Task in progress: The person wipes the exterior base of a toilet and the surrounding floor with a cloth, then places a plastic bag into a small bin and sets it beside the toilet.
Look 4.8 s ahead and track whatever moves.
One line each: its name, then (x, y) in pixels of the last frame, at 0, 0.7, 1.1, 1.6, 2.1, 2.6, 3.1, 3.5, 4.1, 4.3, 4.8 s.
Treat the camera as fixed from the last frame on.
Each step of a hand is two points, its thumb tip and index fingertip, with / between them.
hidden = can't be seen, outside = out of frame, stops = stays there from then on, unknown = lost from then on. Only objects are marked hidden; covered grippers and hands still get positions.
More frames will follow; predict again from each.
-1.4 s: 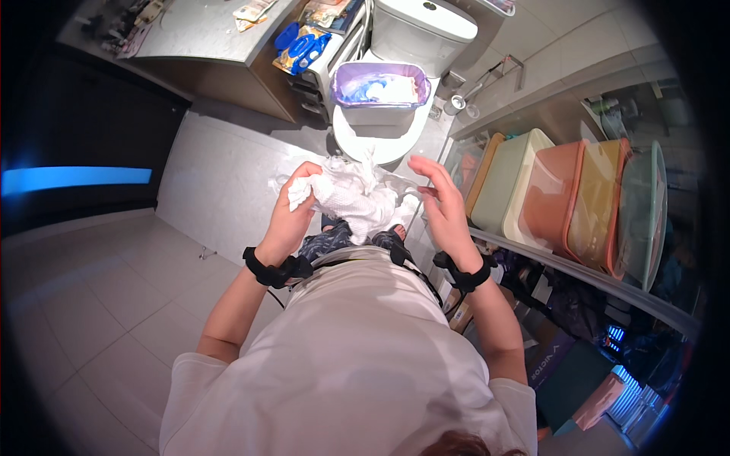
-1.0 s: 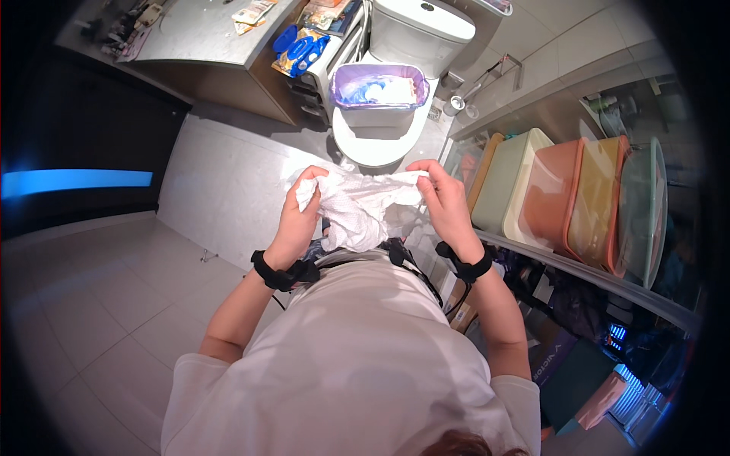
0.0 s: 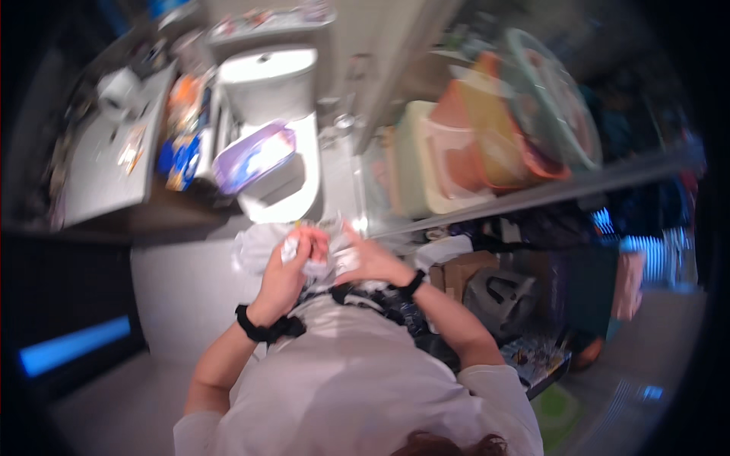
white plastic bag: (265, 245) (633, 220) (586, 114) (586, 109) (586, 109) (586, 109) (586, 109) (586, 109) (586, 109) hidden hidden
crumpled white cloth: (319, 256) hidden hidden (522, 252) (278, 199) (189, 218) (171, 224) (208, 235) (211, 252) (221, 252) (232, 240)
small bin with purple liner: (258, 161) (258, 161) (258, 161) (258, 161) (258, 161) (258, 161) (258, 161) (258, 161) (261, 162) (258, 161) (314, 131)
left hand: (307, 235)/(324, 240) (406, 250)/(431, 213) (386, 241)/(396, 212) (366, 247)/(374, 224) (239, 232)/(237, 199) (168, 222)/(176, 210) (163, 228)/(171, 216) (200, 238)/(209, 230) (198, 253)/(205, 247) (208, 251)/(215, 246) (219, 239)/(226, 235)
right hand: (337, 277)/(339, 220) (621, 247)/(625, 239) (577, 138)/(586, 121) (530, 244)/(529, 248) (278, 181)/(276, 170) (217, 192)/(215, 188) (248, 138)/(245, 138) (221, 197)/(215, 192) (290, 140)/(299, 140) (290, 151)/(294, 154) (362, 165)/(365, 173)

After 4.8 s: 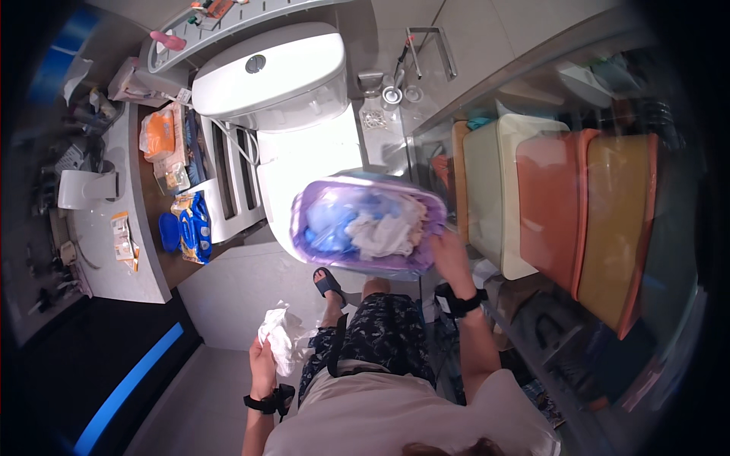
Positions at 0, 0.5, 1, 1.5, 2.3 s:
crumpled white cloth: (281, 335) (290, 337) (297, 352) (296, 337) (164, 333)
small bin with purple liner: (367, 226) (414, 136) (385, 134) (375, 129) (375, 129)
left hand: (267, 338)/(272, 329) (278, 335)/(286, 330) (288, 355)/(289, 364) (291, 347)/(296, 348) (164, 341)/(156, 333)
right hand: (432, 235)/(435, 238) (438, 181)/(432, 181) (397, 168)/(395, 168) (410, 176)/(409, 182) (251, 262)/(248, 253)

